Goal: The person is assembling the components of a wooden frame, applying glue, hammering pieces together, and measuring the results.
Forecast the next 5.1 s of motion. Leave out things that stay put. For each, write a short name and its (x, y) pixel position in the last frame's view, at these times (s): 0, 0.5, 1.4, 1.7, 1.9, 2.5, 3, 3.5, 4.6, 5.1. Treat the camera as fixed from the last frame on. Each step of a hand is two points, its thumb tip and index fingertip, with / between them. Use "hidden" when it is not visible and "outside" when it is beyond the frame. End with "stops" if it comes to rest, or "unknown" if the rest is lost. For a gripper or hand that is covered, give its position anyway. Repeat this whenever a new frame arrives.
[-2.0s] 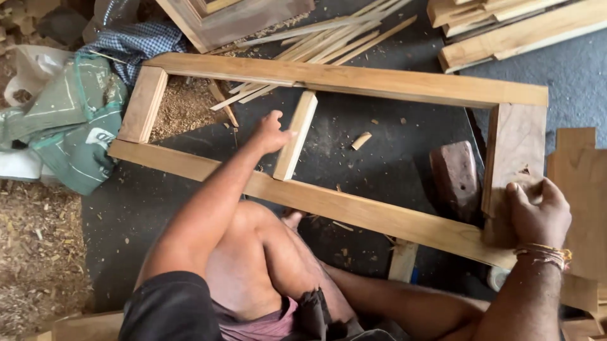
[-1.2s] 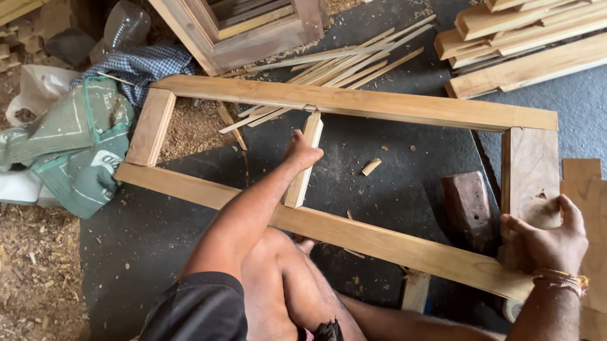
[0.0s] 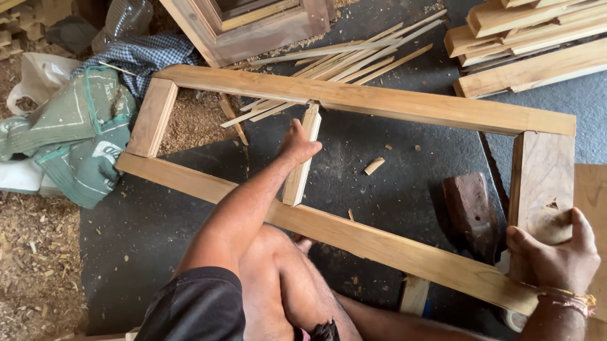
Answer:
wooden frame with middle crossbar: (302, 156) (301, 155) (282, 145) (287, 145) (291, 146) (291, 145) (285, 146) (298, 152) (306, 177) (309, 175)
left hand: (315, 147)/(291, 119) (314, 144)/(295, 122) (374, 235)/(371, 198) (363, 238)/(375, 221) (362, 242)/(373, 225) (363, 240)/(374, 225) (366, 241)/(378, 221) (317, 142)/(296, 108) (334, 136)/(319, 104) (342, 113)/(325, 101)
right hand: (514, 232)/(572, 219) (510, 232)/(569, 220) (486, 207)/(538, 185) (481, 203)/(532, 181) (481, 202)/(531, 182) (478, 204)/(530, 182) (475, 211)/(525, 196) (493, 230)/(540, 228) (377, 281)/(377, 247) (390, 291)/(382, 251)

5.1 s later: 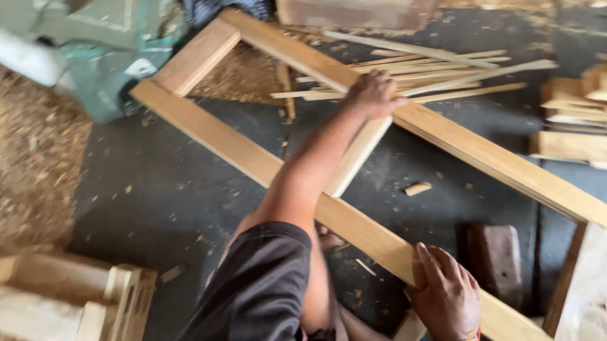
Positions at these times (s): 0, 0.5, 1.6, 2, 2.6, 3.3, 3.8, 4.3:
wooden frame with middle crossbar: (360, 152) (352, 150) (411, 89) (413, 91) (377, 158) (377, 150) (367, 157) (360, 77)
left hand: (409, 99)/(391, 81) (404, 112)/(380, 105) (359, 42)/outside (362, 54)/(359, 4) (298, 189)/(307, 175) (347, 141)/(345, 112) (342, 110)/(359, 92) unknown
right hand: (418, 283)/(424, 244) (483, 291)/(476, 242) unknown

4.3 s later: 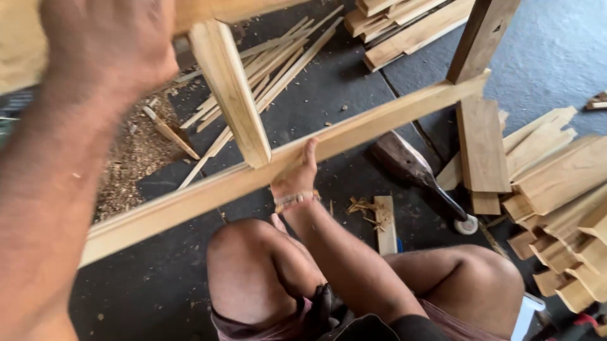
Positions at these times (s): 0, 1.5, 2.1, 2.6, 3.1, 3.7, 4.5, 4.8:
wooden frame with middle crossbar: (232, 95) (254, 125) (253, 126) (262, 121) (300, 122) (248, 147) (236, 125) (231, 118)
dark wooden mallet: (408, 163) (402, 133) (337, 55) (341, 58) hidden hidden (415, 175) (426, 162)
right hand: (316, 142)/(297, 138) (404, 165)/(420, 151) (381, 87)/(400, 37) (377, 82)/(382, 33) unknown

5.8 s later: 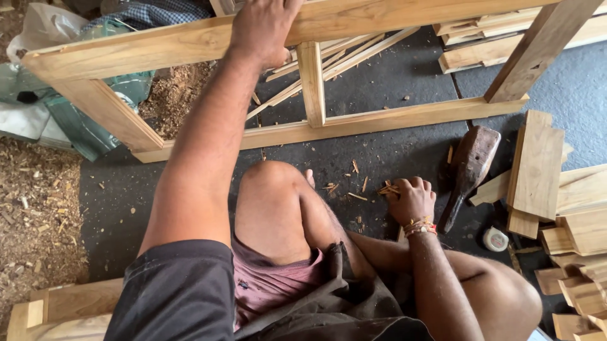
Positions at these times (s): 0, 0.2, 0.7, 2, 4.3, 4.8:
wooden frame with middle crossbar: (311, 81) (302, 85) (296, 86) (322, 86) (130, 259) outside
left hand: (286, 53)/outside (271, 44)/(284, 9) (260, 38)/(275, 8) (308, 30)/(312, 20) outside outside
right hand: (390, 195)/(397, 181) (389, 192)/(394, 183) (392, 187)/(401, 176) (399, 186)/(404, 177) unknown

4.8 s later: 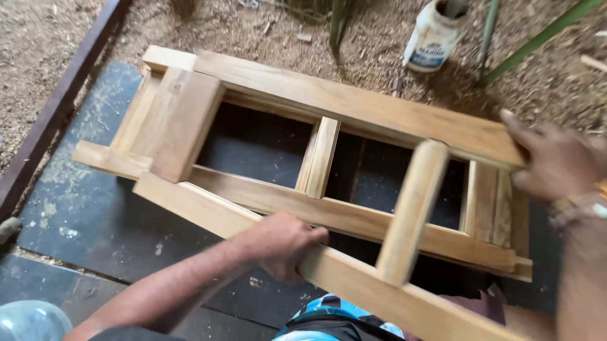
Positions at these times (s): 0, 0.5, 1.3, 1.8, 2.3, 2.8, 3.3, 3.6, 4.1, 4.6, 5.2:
wooden frame with middle crossbar: (414, 212) (329, 159) (329, 159) hidden hidden hidden hidden hidden hidden hidden hidden
left hand: (296, 280)/(322, 243) (293, 192)/(307, 155) outside/(479, 340) unknown
right hand: (525, 177)/(511, 117) (409, 163)/(415, 118) outside outside outside outside outside outside outside outside outside

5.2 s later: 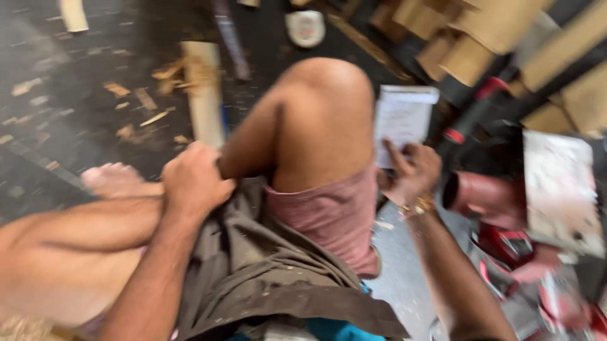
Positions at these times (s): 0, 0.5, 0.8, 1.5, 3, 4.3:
blue pen: (226, 121) (225, 119) (244, 94) (427, 181) (427, 170) (424, 163)
left hand: (228, 174)/(213, 155) (227, 127)/(211, 123) (242, 99)/(234, 100) (387, 199)/(395, 170) (372, 211)/(387, 171) (371, 213)/(381, 183)
right hand: (382, 172)/(385, 140) (382, 159)/(400, 149) (404, 156)/(408, 156) (417, 159)/(422, 158) (413, 152)/(417, 151) (412, 142)/(417, 141)

